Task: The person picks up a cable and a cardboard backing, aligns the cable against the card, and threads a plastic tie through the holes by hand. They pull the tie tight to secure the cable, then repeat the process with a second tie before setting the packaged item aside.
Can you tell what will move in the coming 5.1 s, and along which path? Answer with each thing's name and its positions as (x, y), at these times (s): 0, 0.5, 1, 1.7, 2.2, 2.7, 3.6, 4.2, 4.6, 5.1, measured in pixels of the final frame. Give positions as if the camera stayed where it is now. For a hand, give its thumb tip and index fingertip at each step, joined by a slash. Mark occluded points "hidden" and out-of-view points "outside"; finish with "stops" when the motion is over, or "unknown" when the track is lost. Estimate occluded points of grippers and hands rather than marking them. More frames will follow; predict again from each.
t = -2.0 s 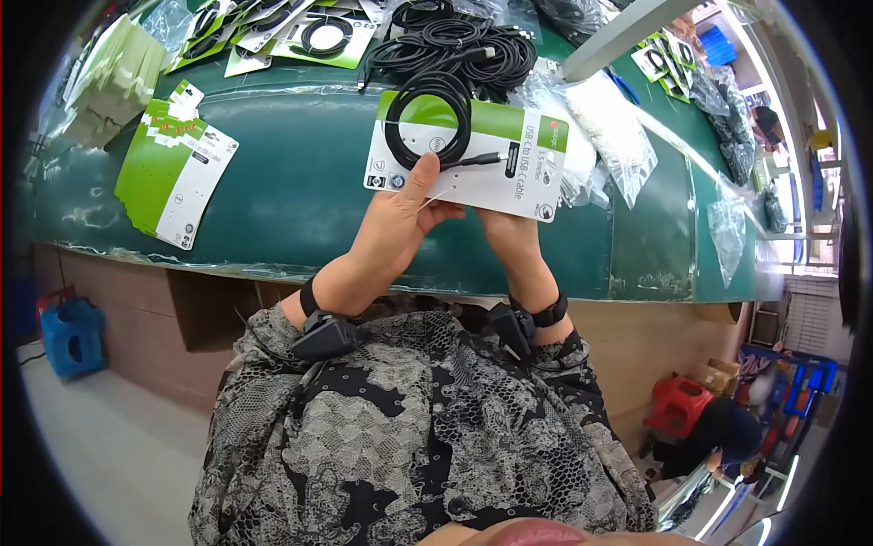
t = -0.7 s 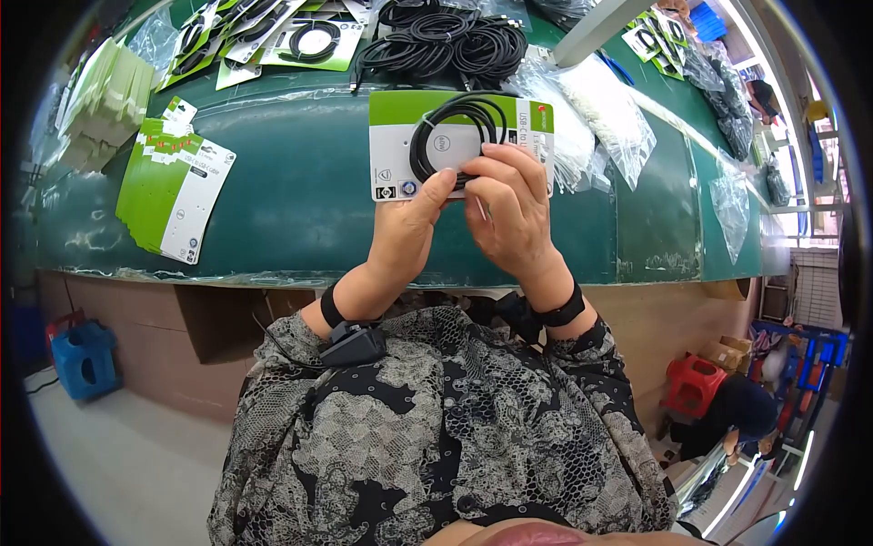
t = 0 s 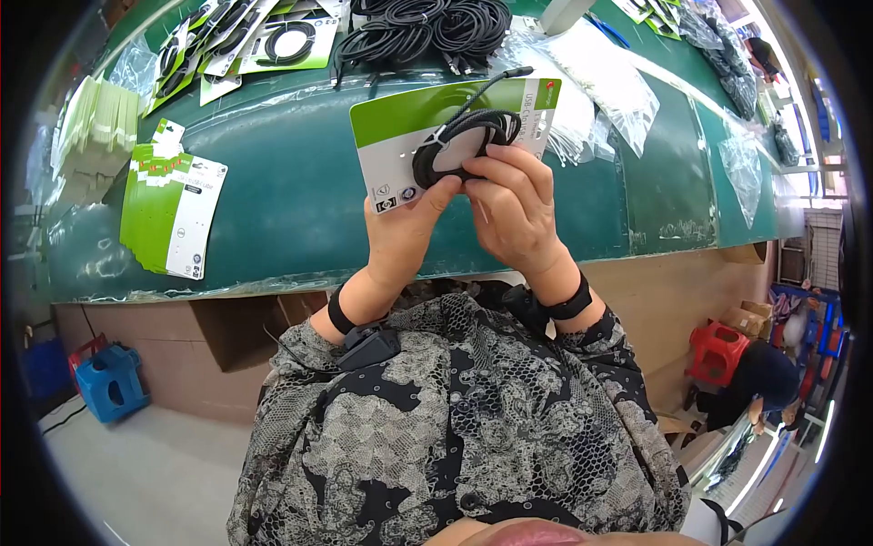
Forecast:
green and white cardboard backing card: (454, 139) (484, 177) (516, 219) (515, 221) (475, 151) (455, 135) (461, 135) stops
coiled black USB cable: (461, 145) (517, 177) (608, 159) (611, 162) (477, 162) (467, 145) (473, 144) (475, 142) (475, 146) (476, 154)
white plastic zip tie: (483, 209) hidden hidden hidden (490, 196) (479, 183) (475, 183) (469, 180) (471, 182) (473, 188)
left hand: (452, 180)/(440, 158) (461, 191)/(453, 163) (476, 224)/(494, 206) (474, 227)/(496, 208) (457, 191)/(452, 166) (450, 162)/(443, 141) (457, 165)/(447, 153) (456, 166)/(445, 155) (455, 170)/(440, 152) (456, 175)/(442, 155)
right hand: (475, 188)/(473, 188) (484, 208)/(484, 201) (471, 220)/(467, 196) (488, 266)/(478, 234) (507, 201)/(522, 185) (501, 168)/(499, 155) (500, 171)/(496, 160) (494, 174)/(488, 163) stops

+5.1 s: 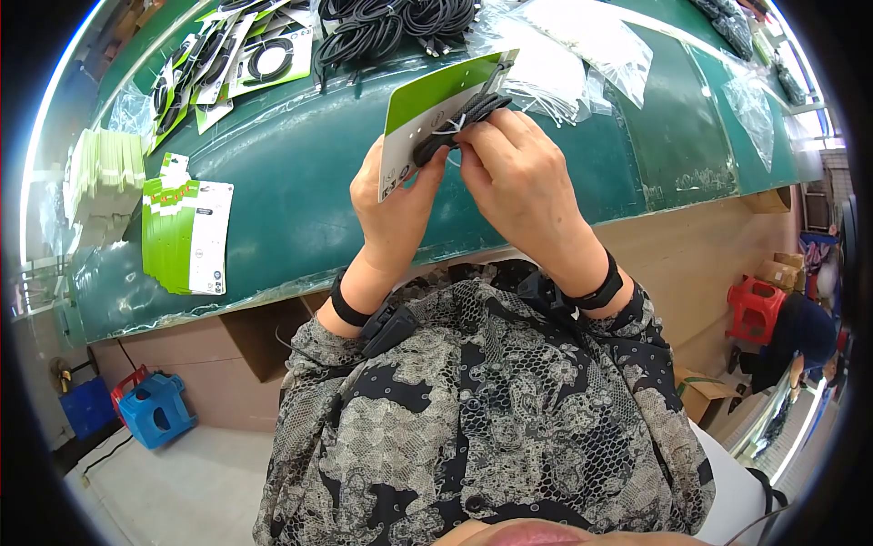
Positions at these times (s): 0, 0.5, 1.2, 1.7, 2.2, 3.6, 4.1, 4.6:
green and white cardboard backing card: (439, 116) (432, 114) (493, 173) (507, 174) (436, 124) (437, 106) (418, 108) (422, 109)
coiled black USB cable: (457, 127) (448, 122) hidden hidden (461, 133) (437, 105) (428, 109) (434, 117)
white plastic zip tie: (454, 160) (452, 151) hidden hidden hidden (470, 205) (450, 114) (452, 150)
left hand: (440, 152)/(423, 134) (439, 151)/(425, 142) (454, 182)/(449, 149) (467, 197)/(462, 160) (447, 172)/(421, 142) (421, 143)/(420, 120) (422, 142)/(402, 115) (429, 144)/(408, 123)
right hand: (476, 145)/(467, 133) (475, 143)/(468, 132) (478, 169)/(476, 132) (466, 177)/(479, 146) (468, 155)/(458, 138) (484, 191)/(479, 188) (469, 128)/(464, 116) (477, 142)/(468, 129)

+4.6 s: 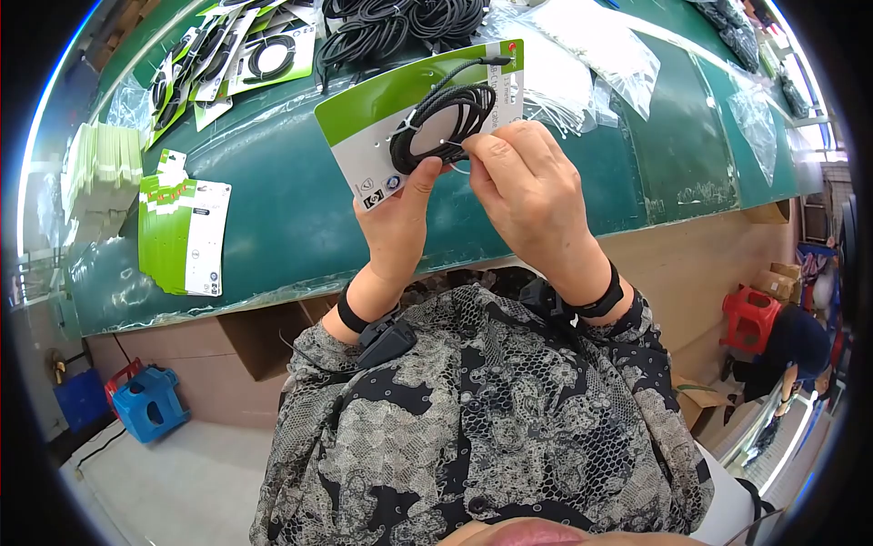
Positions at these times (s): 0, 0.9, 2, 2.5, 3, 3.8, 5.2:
green and white cardboard backing card: (427, 119) (426, 126) (467, 132) (456, 131) (444, 121) (462, 165) (449, 136)
coiled black USB cable: (439, 127) (447, 133) (449, 131) (453, 131) (423, 126) (454, 176) (457, 142)
white plastic zip tie: (457, 164) (456, 166) (461, 178) (458, 171) (436, 164) (487, 184) hidden
left hand: (433, 156)/(412, 132) (440, 165)/(422, 149) (430, 167)/(438, 142) (431, 165)/(432, 139) (407, 159)/(415, 137) (440, 179)/(447, 153) (457, 173)/(443, 135)
right hand: (483, 156)/(475, 143) (481, 158)/(474, 146) (480, 167)/(476, 137) (474, 165)/(470, 140) (456, 171)/(451, 146) (497, 123)/(486, 145) (482, 178)/(482, 167)

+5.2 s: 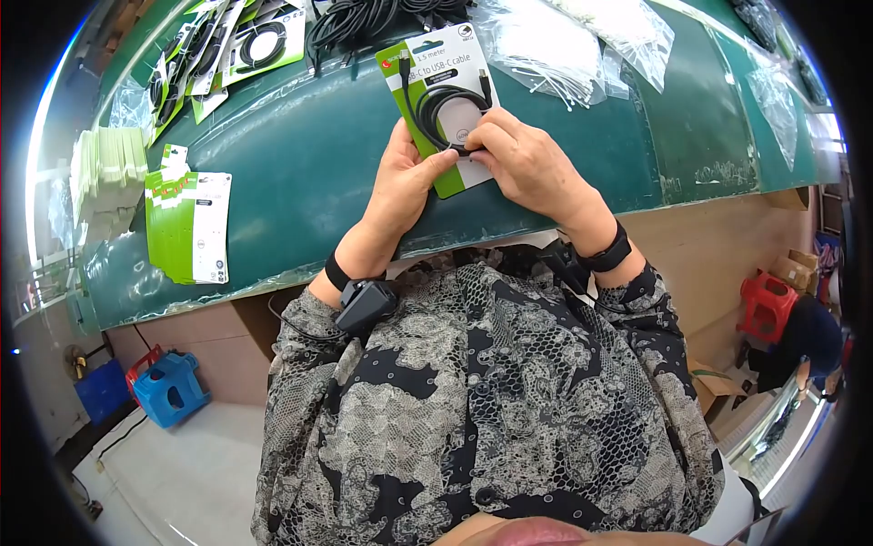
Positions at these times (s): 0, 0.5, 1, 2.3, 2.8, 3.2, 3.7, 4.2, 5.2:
green and white cardboard backing card: (443, 112) (452, 117) (459, 121) (476, 136) (477, 145) (475, 149) (482, 145) (479, 141) (450, 126)
coiled black USB cable: (450, 117) (455, 116) (461, 121) (477, 138) (481, 140) (480, 144) (484, 155) (486, 152) (476, 114)
left hand: (452, 150)/(438, 110) (450, 144)/(442, 113) (452, 145)/(447, 120) (458, 154)/(459, 126) (462, 159)/(466, 135) (459, 153)/(463, 143) (455, 144)/(464, 138) (453, 142)/(460, 131) (451, 149)/(442, 123)
right hand: (478, 155)/(477, 143) (480, 98)/(484, 88) (489, 101)/(483, 88) (516, 116)/(502, 104) (507, 168)/(497, 159) (499, 175)/(496, 169) (493, 156)/(463, 135) (480, 147)/(456, 131) (468, 150)/(466, 123)

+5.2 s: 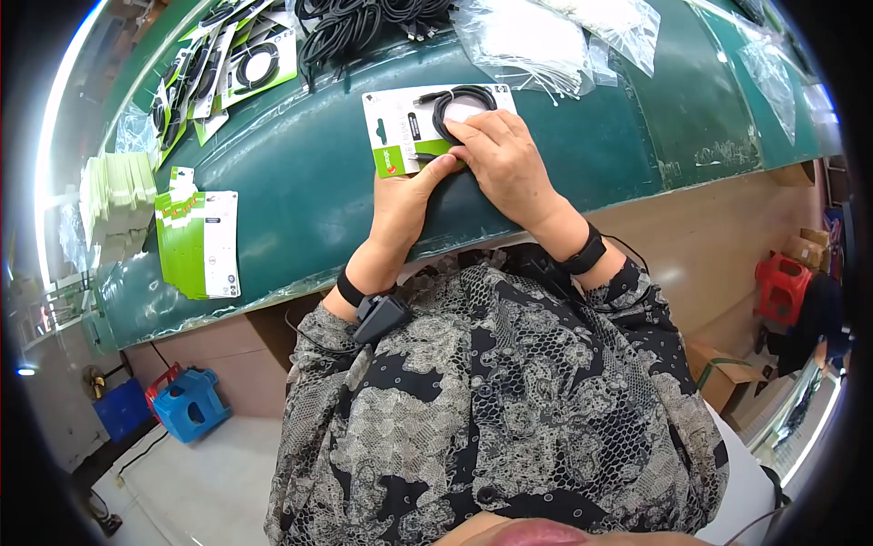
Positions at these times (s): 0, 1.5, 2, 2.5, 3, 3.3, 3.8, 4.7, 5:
green and white cardboard backing card: (439, 130) (428, 140) (431, 133) (430, 130) (430, 113) (420, 103) (430, 78) (325, 32) (317, 31)
coiled black USB cable: (464, 116) (450, 132) (451, 130) (461, 118) (452, 99) (432, 88) (444, 62) hidden hidden
white plastic zip tie: hidden (444, 106) (443, 100) (442, 95) (424, 80) (402, 75) (412, 49) (409, 42) (404, 43)
white plastic zip tie: hidden hidden hidden hidden hidden (551, 93) (537, 104) (391, 86) (376, 88)
left hand: (442, 153)/(432, 128) (419, 147)/(401, 125) (416, 140)/(402, 121) (416, 143)/(414, 129) (409, 135)/(394, 111) (389, 125)/(381, 103) (398, 101)/(394, 85) (336, 90)/(349, 74) (332, 92)/(345, 75)
right hand: (459, 152)/(453, 125) (432, 155)/(452, 101) (465, 162)/(464, 129) (484, 145)/(475, 140) (592, 83)/(595, 65) (571, 86)/(555, 74) (566, 125)/(554, 116) (448, 91)/(451, 92) (434, 95)/(434, 92)

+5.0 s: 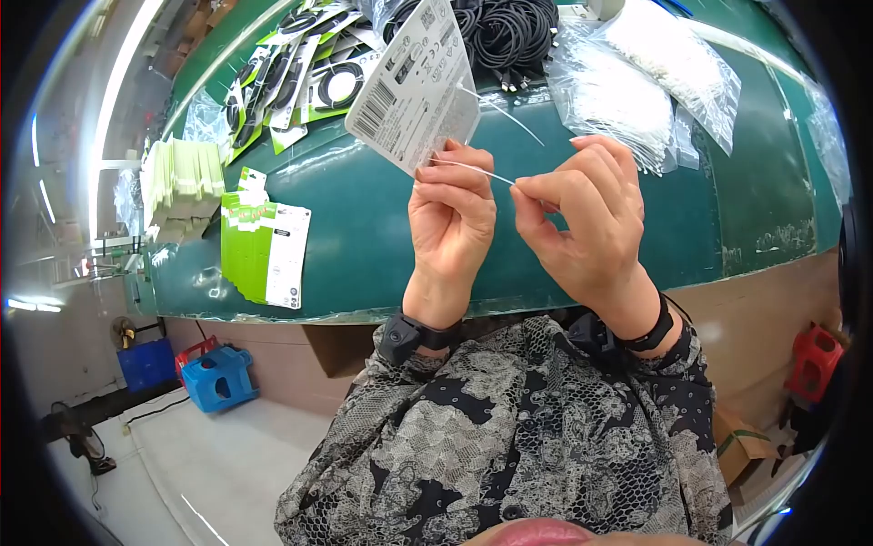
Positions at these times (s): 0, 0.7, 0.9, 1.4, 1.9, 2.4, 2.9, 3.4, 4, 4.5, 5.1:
green and white cardboard backing card: (416, 85) (525, 116) (525, 132) (494, 145) (485, 159) (506, 173) (511, 172) (517, 170) (501, 149) (502, 153) (538, 260)
coiled black USB cable: hidden (516, 110) (544, 124) (528, 131) (513, 150) (533, 164) (537, 161) (543, 165) (531, 147) (527, 151) hidden
white plastic zip tie: (506, 115) (489, 86) (507, 93) (498, 102) (488, 117) (509, 134) (513, 132) (520, 132) (496, 120) (499, 121) (509, 145)
white plastic zip tie: (477, 169) (469, 170) (502, 197) (507, 208) (498, 218) (508, 230) (513, 227) (501, 235) (537, 229) (514, 207) hidden
left hand: (428, 155)/(443, 140) (461, 156)/(484, 139) (475, 161)/(490, 141) (480, 179)/(474, 151) (471, 189)/(463, 163) (477, 191)/(482, 168) (506, 190)/(497, 168) (507, 186)/(495, 162) (494, 192)/(478, 156) (493, 185)/(482, 157) (514, 264)/(499, 235)
right hand: (533, 184)/(536, 189) (531, 179)/(532, 158) (551, 174)/(548, 146) (537, 177)/(528, 157) (524, 205)/(510, 191) (534, 211)/(523, 185) (543, 207)/(525, 186) (548, 223)/(530, 214) (545, 209)/(538, 210) (522, 200)/(524, 201) (535, 244)/(531, 233)

